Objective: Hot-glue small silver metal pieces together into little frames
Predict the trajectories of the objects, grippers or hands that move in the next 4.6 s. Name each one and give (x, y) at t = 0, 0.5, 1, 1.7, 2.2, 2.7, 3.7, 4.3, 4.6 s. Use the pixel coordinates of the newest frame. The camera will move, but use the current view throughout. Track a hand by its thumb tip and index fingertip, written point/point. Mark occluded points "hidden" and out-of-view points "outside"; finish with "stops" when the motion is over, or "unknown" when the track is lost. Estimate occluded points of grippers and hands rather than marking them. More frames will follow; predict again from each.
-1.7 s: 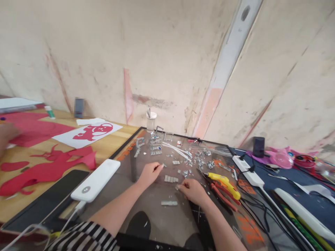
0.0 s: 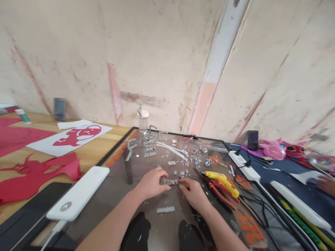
small white and red staple box: (174, 142) (174, 142) (174, 142) (165, 167) (161, 163) (163, 165) (167, 169) (173, 174) (173, 178)
left hand: (167, 186)/(168, 179) (164, 182)/(167, 182) (164, 176)/(166, 176) (168, 170)/(169, 166) (161, 162)/(164, 160) (164, 164)/(166, 162) (167, 171)/(169, 163) (175, 179)/(177, 168) (174, 175)/(178, 178)
right hand: (182, 186)/(179, 184) (178, 150)/(178, 149) (174, 143)/(176, 141) (173, 174)/(169, 170) (194, 159)/(190, 158) (196, 147)/(197, 145) (178, 168)/(176, 168) (175, 177)/(175, 172) (178, 172)/(179, 176)

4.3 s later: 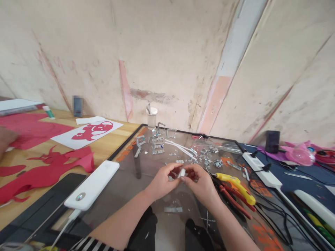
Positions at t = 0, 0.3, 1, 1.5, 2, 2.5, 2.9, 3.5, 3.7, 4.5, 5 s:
small white and red staple box: (181, 174) (182, 178) (179, 170) (177, 169) (177, 168) (178, 169) (180, 171) (177, 168) (176, 167) (181, 175) (179, 174)
left hand: (183, 179)/(186, 168) (183, 175)/(187, 178) (178, 176)/(180, 165) (178, 172)/(179, 168) (177, 171)/(179, 167) (179, 171)/(180, 167) (182, 178)/(183, 170) (176, 170)/(180, 164) (175, 167)/(178, 163) (182, 181)/(186, 173) (181, 180)/(182, 171)
right hand: (184, 177)/(184, 172) (187, 172)/(188, 176) (187, 171)/(188, 175) (183, 174)/(186, 176) (184, 172)/(183, 174) (183, 174)/(187, 176) (183, 173)/(181, 175) (182, 175)/(181, 175) (183, 175)/(183, 174) (181, 176)/(178, 174) (180, 177)/(175, 178)

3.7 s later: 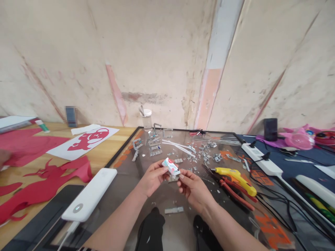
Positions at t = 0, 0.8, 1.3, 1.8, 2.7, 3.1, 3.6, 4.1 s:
small white and red staple box: (171, 167) (177, 175) (175, 174) (172, 169) (174, 172) (176, 178) (171, 172) (173, 173)
handful of silver staple strips: hidden hidden hidden (176, 181) (179, 188) stops
left hand: (170, 168)/(174, 163) (178, 181)/(181, 172) (176, 181)/(178, 170) (172, 171)/(174, 166) (175, 179)/(176, 170) (177, 184)/(179, 174) (174, 178)/(176, 168) (175, 182)/(179, 171)
right hand: (179, 175)/(179, 173) (179, 176)/(175, 174) (178, 176)/(173, 178) stops

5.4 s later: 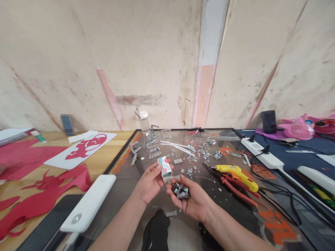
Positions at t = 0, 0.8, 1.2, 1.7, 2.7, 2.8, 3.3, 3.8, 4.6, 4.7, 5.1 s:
small white and red staple box: (165, 167) (163, 168) (166, 168) (169, 170) (177, 146) (178, 143) (183, 138) stops
row of joined silver staple pieces: hidden hidden hidden hidden (176, 179) (176, 179) (176, 179) (180, 176) (184, 171) (179, 171) (169, 182)
handful of silver staple strips: (181, 191) (182, 190) (181, 191) (181, 191) (197, 179) (196, 180) (204, 173) (207, 171) (209, 171) (204, 172) (196, 172)
left hand: (163, 166)/(168, 162) (161, 163)/(165, 163) (169, 172)/(169, 166) (170, 177)/(170, 165) (176, 146)/(176, 147) (177, 139)/(178, 140) (181, 158)/(180, 154) (181, 182)/(180, 174) (185, 174)/(183, 170) (179, 176)/(177, 173) (168, 185)/(167, 182)
right hand: (180, 176)/(173, 181) (180, 175)/(173, 180) (180, 176)/(174, 181) (179, 177)/(175, 181) (194, 170)/(192, 169) (194, 169)/(192, 169) (202, 164)/(200, 163) (205, 164)/(203, 160) (206, 163)/(205, 159) (201, 166)/(199, 163) (193, 166)/(191, 164)

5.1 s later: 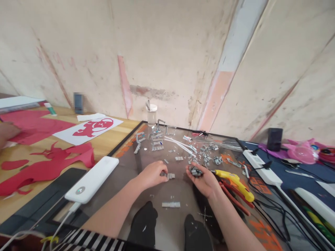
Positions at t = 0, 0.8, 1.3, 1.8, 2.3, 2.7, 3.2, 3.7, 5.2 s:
row of joined silver staple pieces: (169, 176) (159, 174) (153, 172) stops
handful of silver staple strips: (196, 172) (186, 174) (182, 179) (183, 180) (179, 175) (187, 164) stops
short silver staple strip: hidden hidden hidden hidden hidden hidden hidden (174, 175) (177, 181)
left hand: (167, 179)/(167, 176) (172, 180)/(174, 172) (175, 185)/(177, 180) (172, 178)/(174, 176) (167, 166)/(169, 161) (168, 165)/(170, 163) (176, 175)/(179, 174) (172, 179)/(176, 176) (174, 181)/(175, 182)
right hand: (194, 166)/(193, 164) (188, 164)/(185, 165) (189, 164)/(186, 163) (191, 186)/(189, 181) (183, 184)/(183, 181) (187, 187)/(184, 187) (190, 181)/(184, 175) (194, 175)/(188, 171) (188, 183)/(182, 184)

